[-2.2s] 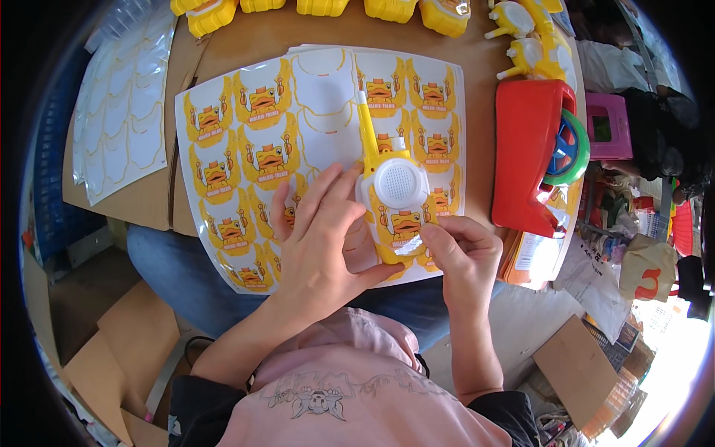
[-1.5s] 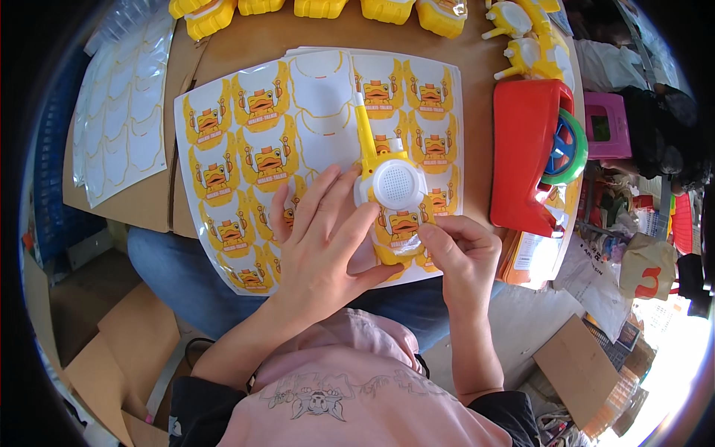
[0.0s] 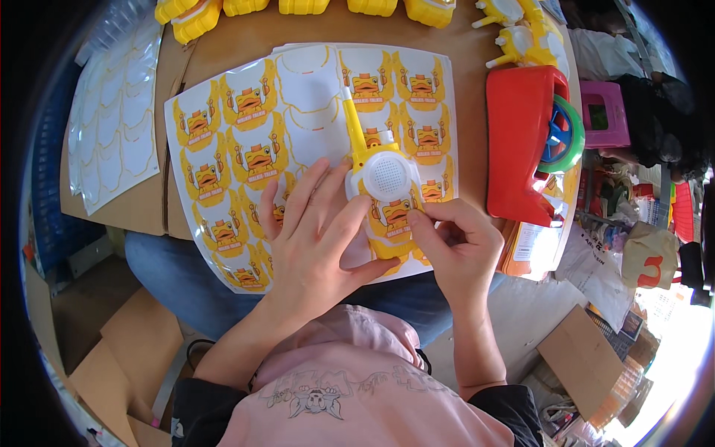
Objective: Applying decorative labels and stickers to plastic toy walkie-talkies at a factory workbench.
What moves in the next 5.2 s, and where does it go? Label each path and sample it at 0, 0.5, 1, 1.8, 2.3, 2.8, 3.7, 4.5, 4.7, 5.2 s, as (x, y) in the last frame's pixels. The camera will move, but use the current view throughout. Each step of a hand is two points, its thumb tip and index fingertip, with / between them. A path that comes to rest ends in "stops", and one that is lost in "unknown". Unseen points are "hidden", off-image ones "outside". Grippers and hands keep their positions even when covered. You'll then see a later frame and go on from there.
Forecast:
yellow toy walkie-talkie: hidden (388, 190) (389, 191) (387, 189) (387, 187) (392, 191) (392, 187) outside stops
yellow duck sticker: (394, 217) (394, 217) (394, 215) (393, 211) (393, 207) (390, 207) (394, 199) outside outside outside
right hand: (413, 219)/(423, 212) (413, 217)/(423, 212) (413, 217)/(427, 208) (411, 178)/(411, 158) (409, 163)/(410, 157) (410, 209)/(417, 168) (387, 194)/(412, 143) outside outside outside

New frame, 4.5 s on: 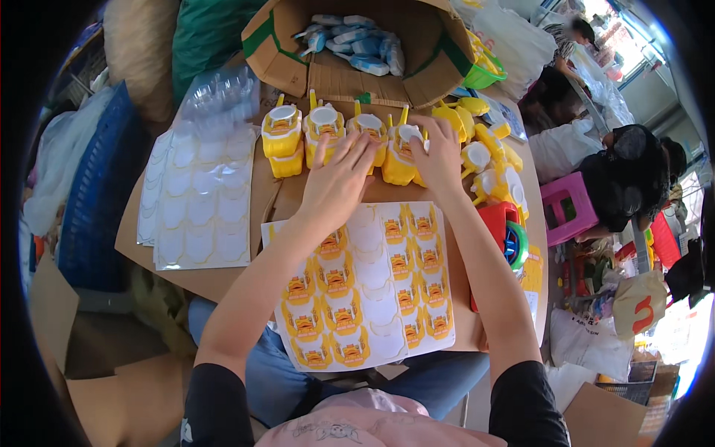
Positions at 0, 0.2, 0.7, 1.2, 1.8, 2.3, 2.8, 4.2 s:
sheet of duck stickers: (336, 291) (336, 291) (336, 291) (336, 291) (336, 291) (336, 291) (336, 291) (422, 307)
right hand: (407, 138)/(412, 125) (382, 135)/(367, 124) (371, 130)/(361, 122) (361, 116)/(363, 109) (349, 120)/(361, 109) (358, 99)/(371, 101) (404, 139)/(419, 126) (397, 277)/(418, 248)

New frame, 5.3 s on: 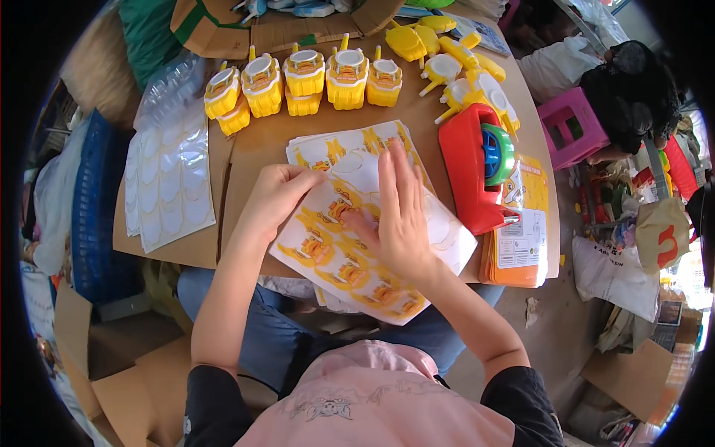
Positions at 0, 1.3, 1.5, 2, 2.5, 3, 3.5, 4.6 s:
yellow toy walkie-talkie: (495, 98) (495, 98) (496, 105) (491, 119) (364, 245) (368, 237) (373, 236) (377, 240)
yellow duck sticker: hidden (555, 76) (567, 66) (614, 27) (374, 160) (399, 248) (380, 253) (381, 254)
sheet of duck stickers: (374, 235) (372, 221) (360, 221) stops
left hand: (321, 174)/(326, 185) (345, 155)/(338, 131) (386, 258)/(386, 217) (353, 244)/(329, 158) (366, 284)/(338, 215) (350, 288)/(322, 206) (380, 289)/(320, 213) (375, 290)/(351, 245)
right hand: (350, 220)/(355, 179) (517, 118)/(557, 92) (499, 126)/(526, 97) (538, 87)/(601, 50) (383, 205)/(401, 168) (414, 254)/(419, 247) (393, 257)/(403, 258) (395, 259)/(404, 259)

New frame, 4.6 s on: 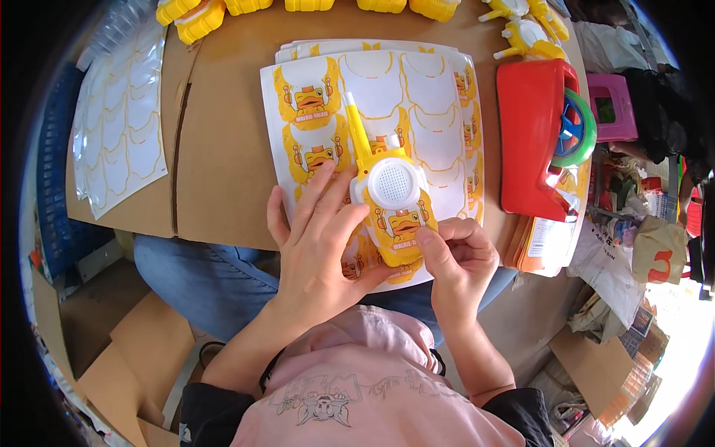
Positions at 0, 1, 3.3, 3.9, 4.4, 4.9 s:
left hand: (384, 264)/(364, 210) (391, 266)/(366, 200) (389, 261)/(339, 184) (393, 262)/(353, 202) (396, 263)/(363, 204) (395, 264)/(375, 210)

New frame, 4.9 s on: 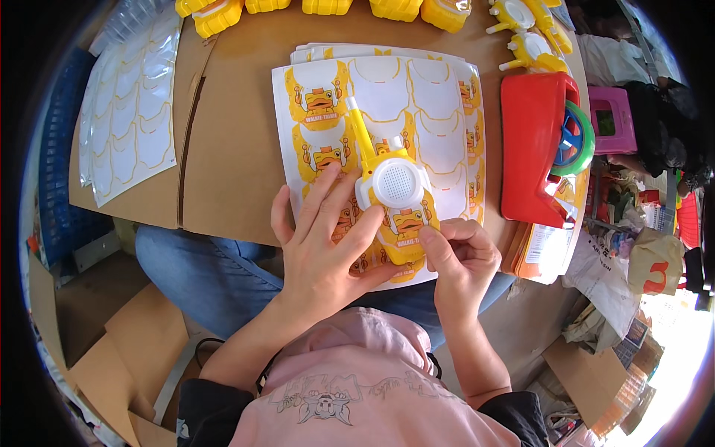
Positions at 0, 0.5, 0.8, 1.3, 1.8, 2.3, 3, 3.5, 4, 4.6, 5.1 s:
left hand: (397, 265)/(381, 211) (398, 265)/(378, 211) (400, 266)/(380, 209) (401, 263)/(377, 208) (398, 264)/(384, 225) (400, 262)/(384, 215) (397, 260)/(383, 213) (400, 260)/(387, 210) (401, 259)/(391, 214) (416, 254)/(382, 180) (413, 254)/(383, 182)
right hand: (424, 234)/(435, 236) (422, 230)/(436, 228) (420, 229)/(434, 229) (419, 227)/(433, 228) (418, 226)/(433, 228) (420, 224)/(434, 228) (420, 236)/(433, 236) (427, 222)/(438, 227) (419, 232)/(436, 239) (415, 218)/(443, 227) (426, 215)/(453, 222)

